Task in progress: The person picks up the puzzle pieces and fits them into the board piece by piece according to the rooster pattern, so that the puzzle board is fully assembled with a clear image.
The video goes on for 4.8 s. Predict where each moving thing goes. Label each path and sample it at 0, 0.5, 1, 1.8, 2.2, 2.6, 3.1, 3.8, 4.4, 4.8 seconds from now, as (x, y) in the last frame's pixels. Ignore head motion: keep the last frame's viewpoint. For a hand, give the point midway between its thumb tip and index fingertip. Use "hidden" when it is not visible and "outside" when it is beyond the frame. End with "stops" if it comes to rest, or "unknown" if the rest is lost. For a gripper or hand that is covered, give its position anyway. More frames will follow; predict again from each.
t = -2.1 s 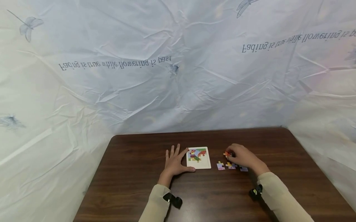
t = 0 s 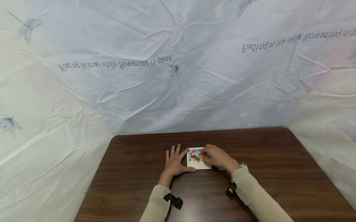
pink-purple corner puzzle piece: (221, 169) (221, 169) (221, 169) (221, 169) (221, 169) (221, 165) (220, 166) (219, 167) (216, 164) (210, 163)
right hand: (203, 159) (203, 159) (203, 160) (205, 157) (217, 165) (221, 171) (221, 170) (220, 170) (216, 167) (209, 165)

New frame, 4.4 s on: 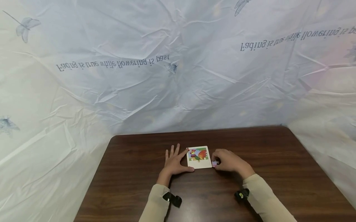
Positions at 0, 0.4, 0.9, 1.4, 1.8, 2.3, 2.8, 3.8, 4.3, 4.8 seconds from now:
pink-purple corner puzzle piece: (215, 163) (209, 162) (200, 162) (196, 163) (193, 163) (192, 164) (191, 160) (194, 167) stops
right hand: (216, 167) (208, 165) (200, 164) (195, 165) (192, 166) (192, 166) (190, 161) (196, 160) (230, 165) (235, 171)

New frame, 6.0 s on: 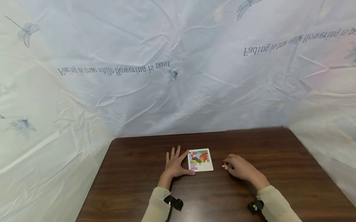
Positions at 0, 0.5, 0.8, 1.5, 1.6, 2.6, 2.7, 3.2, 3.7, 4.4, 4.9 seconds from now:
yellow and lavender puzzle piece: hidden (228, 167) (226, 168) (217, 170) (215, 170) (202, 170) stops

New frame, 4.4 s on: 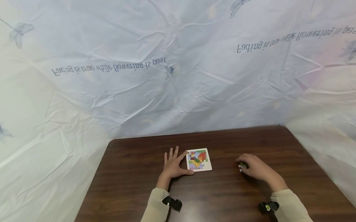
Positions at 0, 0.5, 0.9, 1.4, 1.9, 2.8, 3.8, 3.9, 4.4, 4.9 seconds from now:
green and lavender corner puzzle piece: (243, 167) (242, 168) (241, 167) (234, 167) (227, 166) (207, 162) (205, 164) stops
right hand: (240, 167) (242, 171) (241, 170) (235, 169) (226, 168) (206, 164) (205, 167) (206, 167) (207, 163) (210, 161)

